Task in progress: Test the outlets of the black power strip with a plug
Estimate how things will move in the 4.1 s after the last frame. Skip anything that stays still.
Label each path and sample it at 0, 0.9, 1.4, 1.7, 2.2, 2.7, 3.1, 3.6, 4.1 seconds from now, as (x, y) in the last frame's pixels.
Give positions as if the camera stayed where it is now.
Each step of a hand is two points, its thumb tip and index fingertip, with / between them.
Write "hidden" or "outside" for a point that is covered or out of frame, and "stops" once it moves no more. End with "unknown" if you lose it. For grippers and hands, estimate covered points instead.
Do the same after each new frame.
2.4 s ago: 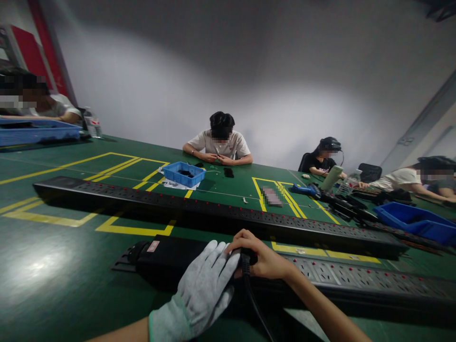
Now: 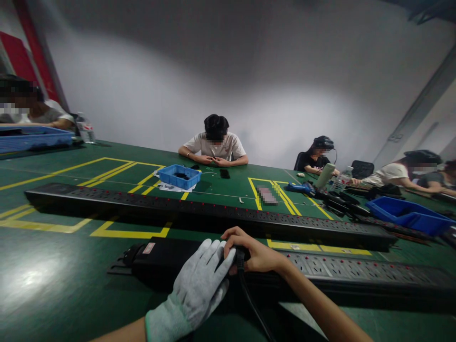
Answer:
left hand: (220, 272)/(233, 252) (219, 273)/(233, 251) (220, 274)/(232, 253) (219, 275)/(231, 254) (221, 274)/(232, 252) (220, 276)/(232, 252) (220, 278)/(232, 252) (214, 275)/(232, 253) (206, 275)/(229, 258)

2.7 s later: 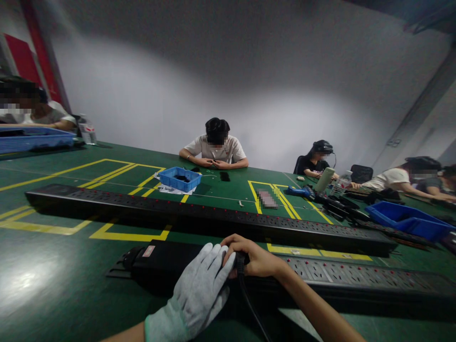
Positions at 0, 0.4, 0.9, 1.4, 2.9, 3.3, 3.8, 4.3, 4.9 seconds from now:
left hand: (221, 281)/(233, 256) (221, 283)/(233, 257) (215, 280)/(234, 257) (207, 280)/(230, 263) (196, 286)/(224, 269) (197, 285)/(225, 267) stops
right hand: (230, 282)/(225, 266) (230, 281)/(225, 265) (229, 281)/(226, 266) (228, 281)/(226, 267) (230, 280)/(229, 267) (229, 280)/(228, 268) (229, 279)/(228, 266) (229, 280)/(226, 265) (227, 281)/(234, 256)

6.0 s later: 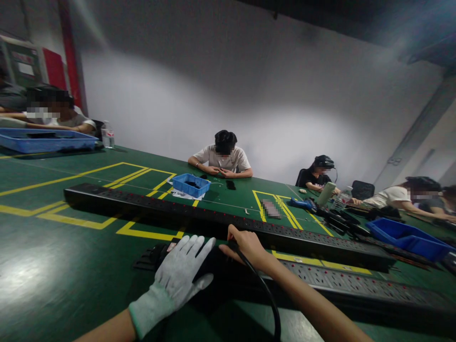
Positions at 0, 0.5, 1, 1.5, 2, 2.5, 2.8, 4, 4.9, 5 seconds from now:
black plug with cord: (232, 244) (229, 251) (231, 254) (229, 259) (229, 257) (227, 259) (229, 259) (231, 255) stops
left hand: (206, 270)/(211, 242) (207, 271)/(210, 245) (209, 270)/(210, 243) (208, 270)/(210, 243) (207, 270)/(209, 243) (212, 270)/(215, 244) (213, 270)/(221, 246) (210, 275)/(220, 253) stops
right hand: (222, 247)/(229, 240) (222, 251)/(228, 246) (240, 259)/(227, 241) (234, 257)/(225, 241) (235, 259)/(227, 244) (234, 272)/(228, 248) (234, 269)/(228, 246) (222, 272)/(216, 253) stops

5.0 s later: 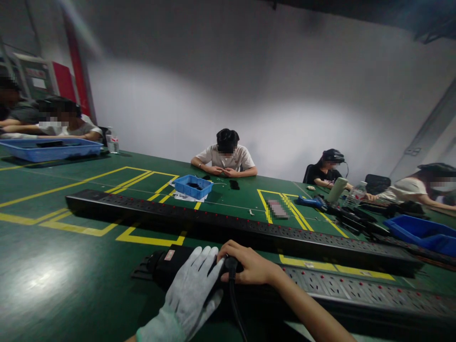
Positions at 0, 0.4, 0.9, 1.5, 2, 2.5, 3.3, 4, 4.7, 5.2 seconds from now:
left hand: (214, 284)/(221, 259) (214, 284)/(221, 259) (213, 284)/(221, 260) (213, 284)/(222, 258) (212, 284)/(223, 260) (200, 284)/(219, 263) (197, 285)/(217, 263) (198, 285)/(218, 262) (210, 297)/(217, 263) (213, 303)/(218, 264)

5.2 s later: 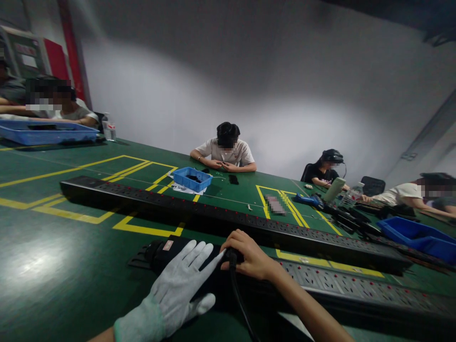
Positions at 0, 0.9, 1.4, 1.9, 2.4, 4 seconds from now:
black plug with cord: (232, 256) (232, 256) (232, 257) (232, 257) (233, 257) (284, 230)
left hand: (211, 293)/(218, 256) (203, 278)/(219, 256) stops
right hand: (219, 272)/(221, 253) (221, 270)/(221, 252) (221, 271)/(221, 252) (222, 271)/(222, 252) (221, 271)/(222, 252) (281, 228)/(276, 217)

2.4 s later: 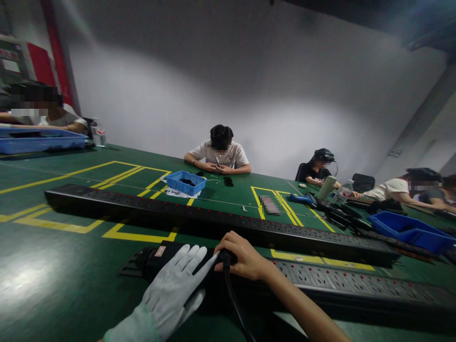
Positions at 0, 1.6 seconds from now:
black plug with cord: (226, 257) (275, 227)
right hand: (214, 272)/(215, 253) (272, 226)/(268, 215)

